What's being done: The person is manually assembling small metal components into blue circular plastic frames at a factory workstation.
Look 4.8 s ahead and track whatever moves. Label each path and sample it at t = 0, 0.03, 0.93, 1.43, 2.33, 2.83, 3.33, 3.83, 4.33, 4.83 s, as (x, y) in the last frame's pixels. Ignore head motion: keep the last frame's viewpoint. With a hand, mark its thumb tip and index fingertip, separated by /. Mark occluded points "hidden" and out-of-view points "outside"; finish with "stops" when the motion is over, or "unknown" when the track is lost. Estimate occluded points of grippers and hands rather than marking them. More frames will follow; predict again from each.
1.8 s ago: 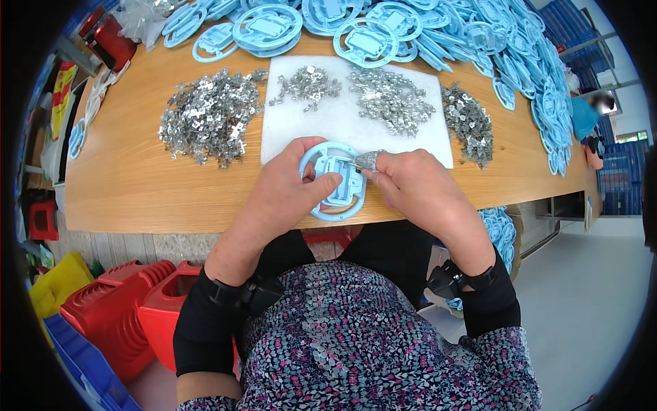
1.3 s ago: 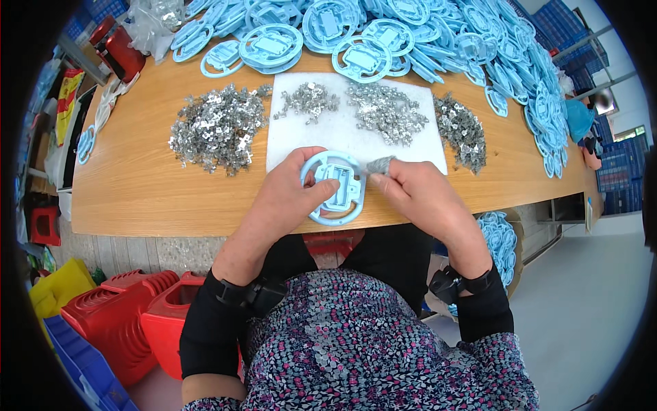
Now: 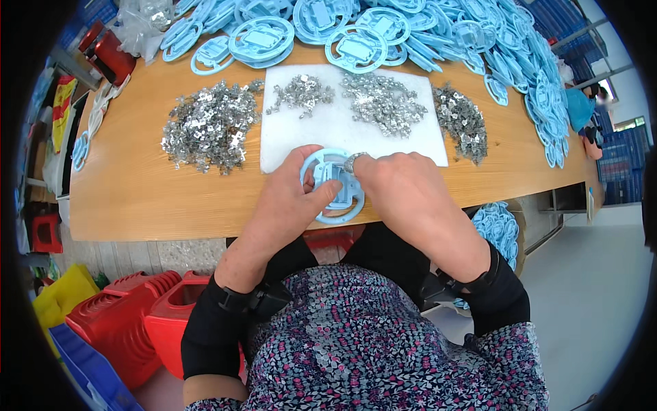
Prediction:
light blue circular plastic frame: (333, 186) (332, 185) (347, 192) (339, 146) (302, 180) (301, 187) (300, 185) (299, 183) (356, 171) (315, 194)
small dark-handled screwdriver: hidden hidden hidden hidden (362, 157) (364, 148) (337, 177) (367, 219) (414, 183) (372, 126)
left hand: (339, 183)/(325, 154) (338, 183)/(325, 154) (329, 182)/(330, 153) (310, 138)/(332, 124) (294, 151)/(338, 138) (300, 159)/(336, 148) (299, 158)/(329, 145) (293, 148)/(336, 137) (322, 166)/(323, 132) (302, 156)/(314, 150)
right hand: (371, 179)/(372, 175) (370, 178)/(371, 173) (368, 149)/(355, 143) (393, 135)/(379, 126) (352, 179)/(349, 152) (361, 157)/(356, 138) (339, 182)/(329, 162) (351, 221)/(338, 189) (380, 185)/(376, 162) (365, 135)/(374, 132)

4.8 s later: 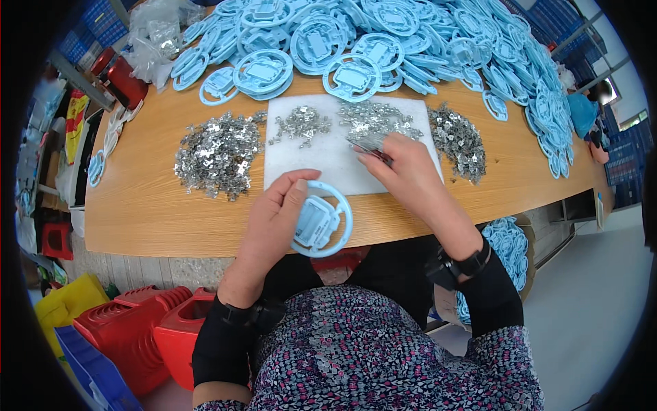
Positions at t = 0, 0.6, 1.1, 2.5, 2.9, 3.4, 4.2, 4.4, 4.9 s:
light blue circular plastic frame: (317, 219) (322, 224) (323, 227) (325, 234) (316, 230) (316, 225) (328, 216) stops
small dark-handled screwdriver: (372, 153) (349, 130) (353, 134) (356, 168) (355, 163) (436, 163) (353, 145) (364, 149) (372, 175)
small silver metal clip: hidden hidden (335, 143) (339, 189) (338, 174) hidden hidden hidden hidden
small silver metal clip: hidden hidden hidden hidden hidden hidden hidden (357, 150) (347, 188)
left hand: (304, 184)/(316, 177) (310, 185)/(321, 185) (309, 181)/(322, 189) (328, 194)/(329, 198) (308, 193)/(317, 197) (305, 201)/(314, 186) (320, 196)/(327, 183) (320, 195)/(324, 183) (324, 206)/(320, 174)
right hand: (365, 162)/(374, 159) (343, 136)/(360, 136) (341, 145)/(365, 151) (346, 183)/(361, 186) (345, 174)/(358, 178) (429, 169)/(429, 158) (361, 151)/(368, 149) (363, 157)/(374, 160) (352, 190)/(351, 184)

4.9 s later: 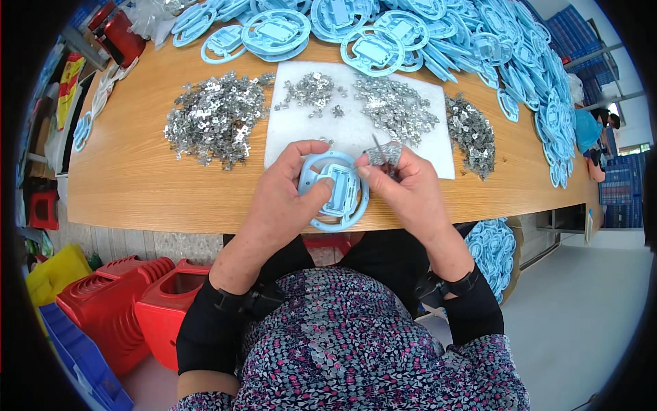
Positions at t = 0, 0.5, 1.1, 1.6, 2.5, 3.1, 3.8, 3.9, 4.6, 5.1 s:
light blue circular plastic frame: (334, 191) (333, 189) (335, 191) (339, 189) (339, 189) (356, 205) (332, 199) (333, 210) (345, 227) (362, 238)
small dark-handled screwdriver: (384, 156) (369, 163) hidden hidden hidden (386, 165) (382, 172) (379, 177) (462, 177) (394, 186)
small silver metal clip: (356, 166) (340, 164) hidden hidden hidden hidden hidden hidden hidden hidden
left hand: (328, 184)/(326, 149) (330, 185)/(323, 149) (333, 179)/(325, 144) (332, 181)/(325, 151) (337, 183)/(334, 157) (344, 196)/(344, 165) (341, 188)/(369, 186) (341, 201)/(369, 196) (329, 209)/(351, 177) (369, 190)/(379, 185)
right hand: (361, 170)/(360, 163) (348, 171)/(351, 160) (362, 207)/(368, 203) (377, 193)/(361, 170) (380, 188)/(379, 184) (387, 175)/(375, 176) (362, 191)/(357, 182) (364, 194)/(357, 188) (459, 176)/(464, 171) (383, 189)/(387, 180)

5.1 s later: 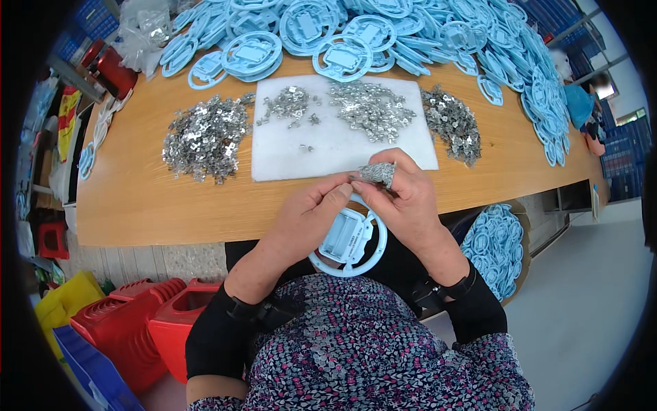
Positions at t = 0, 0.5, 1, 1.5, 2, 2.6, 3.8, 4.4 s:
light blue circular plastic frame: (348, 235) (331, 227) (317, 220) (314, 209) (315, 209) (327, 219) (317, 187) (325, 189)
small dark-handled screwdriver: (372, 182) (362, 178) (355, 161) (344, 175) (333, 193) (361, 171) (374, 158) (379, 160)
small silver metal clip: (351, 179) (339, 178) (340, 179) (325, 184) hidden hidden hidden hidden
left hand: (347, 189)/(360, 184) (333, 182)/(346, 181) (334, 185)/(332, 186) (298, 170)/(318, 168) (299, 173)/(317, 168) (314, 206)/(326, 177) (272, 160)/(311, 159) (301, 188)/(312, 170)
right hand: (361, 186)/(364, 177) (351, 188)/(347, 168) (347, 180)/(363, 179) (328, 188)/(344, 188) (342, 198)/(349, 190) (343, 183)/(342, 197) (347, 178)/(350, 182) (354, 180)/(356, 184)

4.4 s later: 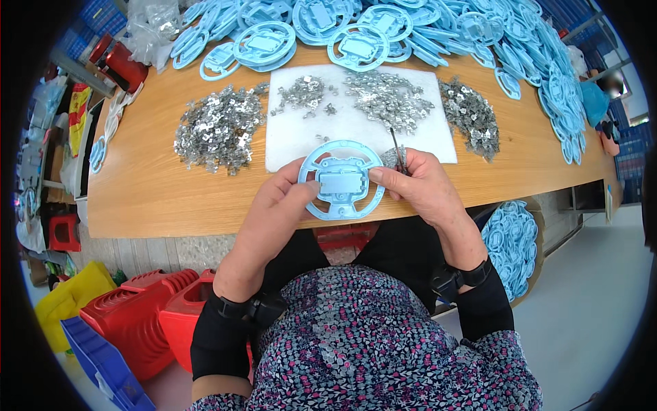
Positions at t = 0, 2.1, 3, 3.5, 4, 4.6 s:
light blue circular plastic frame: (341, 181) (438, 192) hidden hidden hidden hidden
light blue circular plastic frame: (358, 47) (358, 47) (358, 47) (380, 23) (367, 130) (352, 178)
small dark-handled screwdriver: (397, 152) (489, 181) (489, 202) (428, 176) (446, 155) (404, 155)
left hand: (316, 179)/(328, 161) (319, 146)/(331, 148) (355, 122)/(348, 115) (374, 55)/(361, 37) (363, 108)/(366, 116) (313, 153)/(335, 150)
right hand: (371, 172)/(373, 176) (472, 188)/(464, 201) (479, 194)/(477, 187) (412, 169)/(412, 162) (428, 157)/(423, 140) (383, 165)/(383, 184)

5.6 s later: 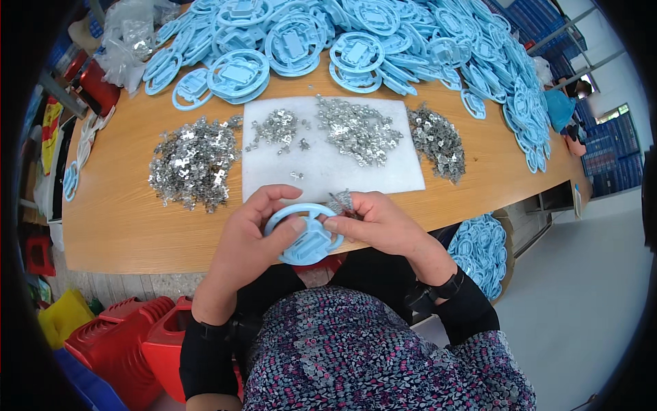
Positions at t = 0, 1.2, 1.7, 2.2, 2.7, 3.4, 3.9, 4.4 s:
light blue circular plastic frame: (305, 234) (297, 231) (313, 230) (310, 225) (308, 226) (311, 225) (311, 226) (323, 233)
small dark-handled screwdriver: (346, 208) (349, 155) (347, 172) (351, 183) (328, 200) (335, 212) (342, 205) (349, 197)
small silver metal clip: hidden (321, 165) (319, 187) (323, 193) hidden hidden hidden hidden
left hand: (299, 216)/(300, 198) (296, 192)/(304, 193) (315, 193)/(317, 198) (299, 194)/(308, 191) (304, 197)/(307, 189) (298, 193)/(307, 188) (299, 194)/(308, 189) (310, 199)/(320, 188)
right hand: (326, 223)/(321, 218) (331, 172)/(334, 163) (331, 189)/(329, 183) (332, 194)/(336, 198) (331, 208)/(350, 209) (342, 221)/(347, 221) (353, 223)/(359, 223) (347, 208)/(334, 209)

